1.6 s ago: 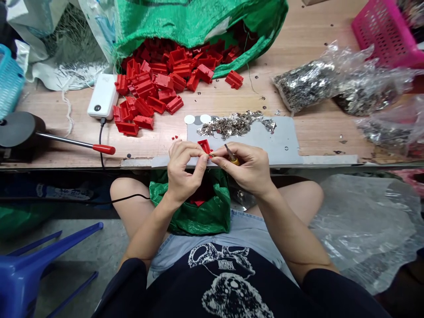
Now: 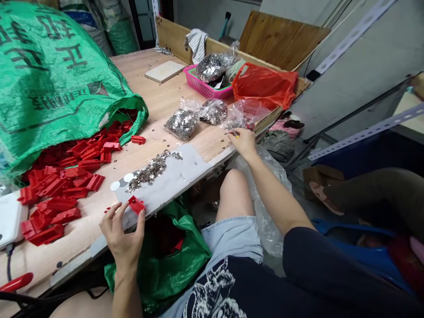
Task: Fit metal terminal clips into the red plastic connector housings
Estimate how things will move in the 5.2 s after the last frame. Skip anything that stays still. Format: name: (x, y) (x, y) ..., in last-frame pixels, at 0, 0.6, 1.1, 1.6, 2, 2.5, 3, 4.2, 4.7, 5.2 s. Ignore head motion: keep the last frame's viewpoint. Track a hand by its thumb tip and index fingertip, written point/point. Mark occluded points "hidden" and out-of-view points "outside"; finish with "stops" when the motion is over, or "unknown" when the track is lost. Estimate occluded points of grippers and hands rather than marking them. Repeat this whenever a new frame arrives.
small yellow-handled screwdriver: (234, 133) (228, 134) (263, 100) (195, 148) (187, 160) (185, 166) (174, 168) hidden hidden hidden
right hand: (229, 135)/(228, 133) (225, 133)/(222, 131) (252, 107)/(256, 105) (193, 150)/(195, 153) (182, 165)/(183, 167) (179, 170)/(177, 170) (170, 172)/(169, 173) (180, 145)/(180, 145) (181, 145)/(179, 147) (191, 148)/(184, 149)

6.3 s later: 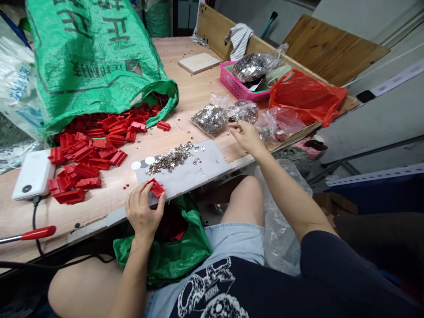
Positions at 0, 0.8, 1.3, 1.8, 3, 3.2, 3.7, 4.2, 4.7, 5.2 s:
small yellow-handled screwdriver: (236, 126) (215, 146) (184, 174) (169, 177) (166, 179) (164, 182) (164, 182) (165, 182) (166, 182) hidden
left hand: (162, 193)/(153, 182) (162, 195)/(153, 185) (164, 196)/(146, 184) (162, 197)/(145, 185) (161, 198)/(145, 185) (158, 199)/(144, 185) (157, 200)/(144, 185) (158, 200)/(146, 185) (160, 199)/(153, 186) (158, 199)/(152, 186)
right hand: (232, 130)/(226, 126) (205, 149)/(207, 150) (173, 180)/(170, 174) (158, 183)/(155, 181) (155, 185)/(152, 184) (155, 186)/(151, 185) (157, 186)/(152, 187) (157, 185)/(154, 185) (157, 185)/(153, 183) (165, 194)/(155, 184)

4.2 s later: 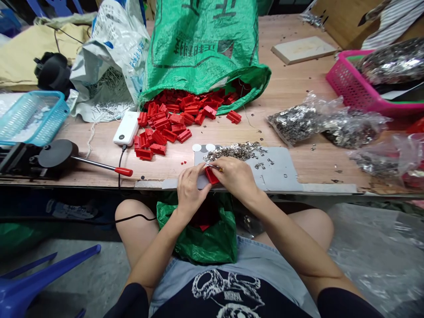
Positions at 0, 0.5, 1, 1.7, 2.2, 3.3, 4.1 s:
small yellow-handled screwdriver: (221, 168) (222, 168) hidden hidden (220, 182) hidden hidden
right hand: (212, 168)/(208, 166) (212, 168)/(209, 164) (223, 180)/(214, 166) (216, 176)/(209, 170) stops

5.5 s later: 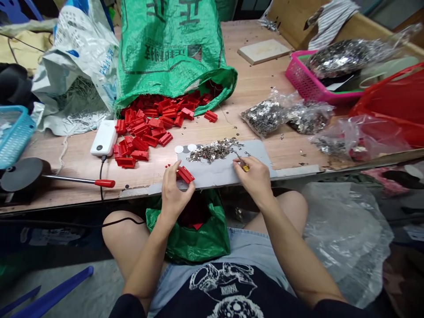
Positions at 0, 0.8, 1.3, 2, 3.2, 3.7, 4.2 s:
red plastic connector housing: (185, 175) (196, 173) (195, 173) (192, 178) (192, 176) (194, 175) (196, 175)
small yellow-handled screwdriver: (242, 163) (236, 162) (233, 164) (230, 167) hidden hidden hidden
left hand: (189, 181)/(182, 160) (200, 176)/(194, 163) (200, 178)/(194, 164) (200, 187)/(189, 161) (194, 183)/(191, 166) (197, 182)/(197, 184) (199, 181)/(200, 182)
right hand: (235, 163)/(233, 162) (226, 160)/(227, 163) (223, 162)/(222, 164) (220, 167)/(220, 168) (196, 183)/(195, 182) (207, 190)/(203, 184) (205, 188)/(201, 183)

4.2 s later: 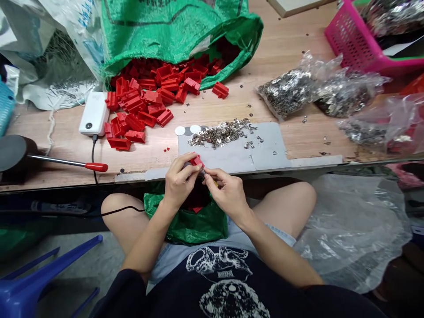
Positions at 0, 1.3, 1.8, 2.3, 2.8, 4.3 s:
small yellow-handled screwdriver: hidden hidden (226, 168) (200, 136) hidden (217, 153)
left hand: (199, 169)/(200, 170) (200, 169)/(201, 165) (200, 172)/(205, 174) (204, 216)/(207, 203) (190, 187)/(191, 180) (204, 172)/(189, 146)
right hand: (206, 177)/(201, 171) (206, 176)/(202, 173) (224, 172)/(222, 167) (183, 137)/(185, 124) unknown

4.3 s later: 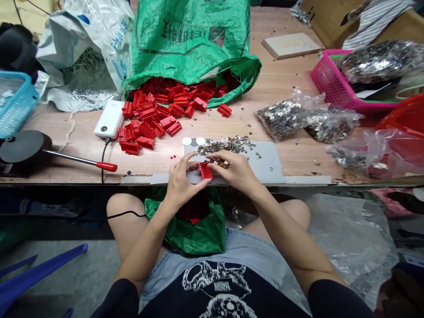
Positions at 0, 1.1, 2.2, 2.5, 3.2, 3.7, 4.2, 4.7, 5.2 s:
red plastic connector housing: (205, 171) (199, 168) stops
small yellow-handled screwdriver: (222, 163) (229, 169) (206, 162) (205, 164) (210, 180) (207, 179) (207, 177) (207, 178) hidden
left hand: (208, 180)/(196, 154) (205, 175)/(198, 155) (201, 178)/(192, 160) (202, 179)/(190, 158) (202, 176)/(196, 168) (200, 173)/(196, 169) stops
right hand: (210, 164)/(208, 162) (216, 167)/(214, 163) (197, 161)/(193, 160) (197, 163)/(192, 162) (205, 176)/(198, 165) (201, 172)/(194, 165) stops

